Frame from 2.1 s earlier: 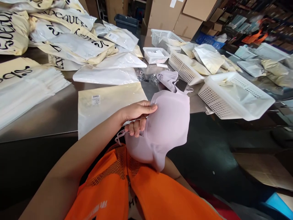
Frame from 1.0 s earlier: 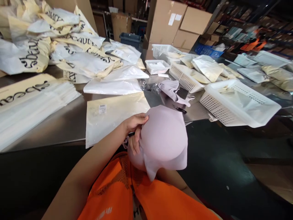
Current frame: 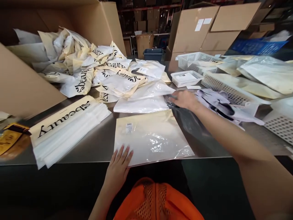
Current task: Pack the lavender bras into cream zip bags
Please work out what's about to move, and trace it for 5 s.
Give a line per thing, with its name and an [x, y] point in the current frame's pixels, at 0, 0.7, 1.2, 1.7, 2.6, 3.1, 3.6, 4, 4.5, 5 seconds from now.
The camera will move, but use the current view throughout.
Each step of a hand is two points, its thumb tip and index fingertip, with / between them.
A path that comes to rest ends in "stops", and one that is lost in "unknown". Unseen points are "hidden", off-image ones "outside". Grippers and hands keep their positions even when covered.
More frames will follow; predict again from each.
empty cream zip bag: [151, 137] [151, 137] [123, 143] [101, 136] [68, 127] stops
filled cream zip bag: [151, 90] [151, 85] [144, 97] [132, 119] [139, 139] [141, 142] [138, 141] [138, 142] [150, 144] [156, 146]
clear plastic bra insert: [176, 103] [176, 103] [176, 103] [176, 103] [181, 111] hidden hidden hidden hidden hidden
left hand: [126, 163]/[133, 151] [108, 162]/[110, 150] [85, 154]/[92, 147] unknown
right hand: [168, 99]/[171, 96] [162, 81]/[163, 81] unknown

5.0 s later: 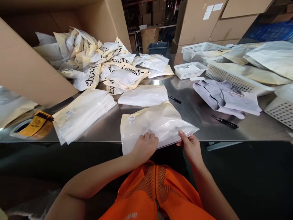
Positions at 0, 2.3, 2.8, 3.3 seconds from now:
filled cream zip bag: [156, 127] [175, 134] stops
left hand: [153, 143]/[151, 142] [177, 167]/[185, 161] [181, 172]/[188, 165] [174, 160]/[175, 155]

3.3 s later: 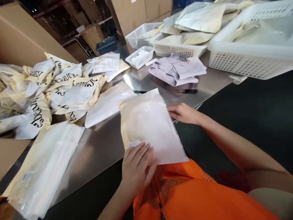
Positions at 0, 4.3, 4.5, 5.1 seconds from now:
cream zip bag with label: [108, 104] [108, 108] [108, 125] [110, 126]
left hand: [158, 163]/[157, 156] [96, 205]/[101, 199] [124, 175]/[129, 169] [132, 161]/[140, 159]
right hand: [166, 111]/[165, 113] [115, 122]/[114, 120] [129, 125]/[131, 121] [131, 138]/[137, 142]

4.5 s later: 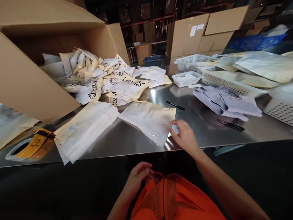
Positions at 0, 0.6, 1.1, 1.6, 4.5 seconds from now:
cream zip bag with label: [149, 120] [150, 122] [163, 134] [161, 139] [163, 116]
left hand: [150, 167]/[151, 166] [160, 160]/[163, 164] [171, 154]/[168, 165] [150, 162]/[145, 167] unknown
right hand: [167, 129]/[167, 127] [163, 141]/[165, 147] [197, 158]/[206, 172] [193, 149]/[198, 147] [205, 129]/[206, 127]

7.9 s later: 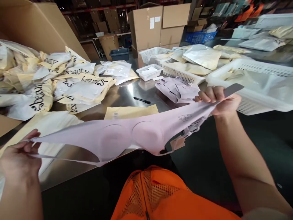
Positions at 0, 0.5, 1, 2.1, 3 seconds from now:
lavender bra with tag: [133, 134] [136, 135] [130, 130] [126, 136] [171, 96]
left hand: [34, 138]/[39, 137] [35, 139]/[31, 149] [42, 139]/[40, 147] [103, 178]/[108, 175] [123, 150]/[124, 139]

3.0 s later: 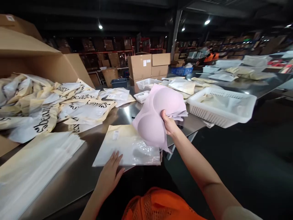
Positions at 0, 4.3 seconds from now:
cream zip bag with label: [126, 147] [126, 140]
lavender bra with tag: [159, 115] [129, 148]
left hand: [121, 167]/[122, 156] [113, 157]/[110, 147]
right hand: [162, 109]/[153, 112] [146, 144]/[151, 151]

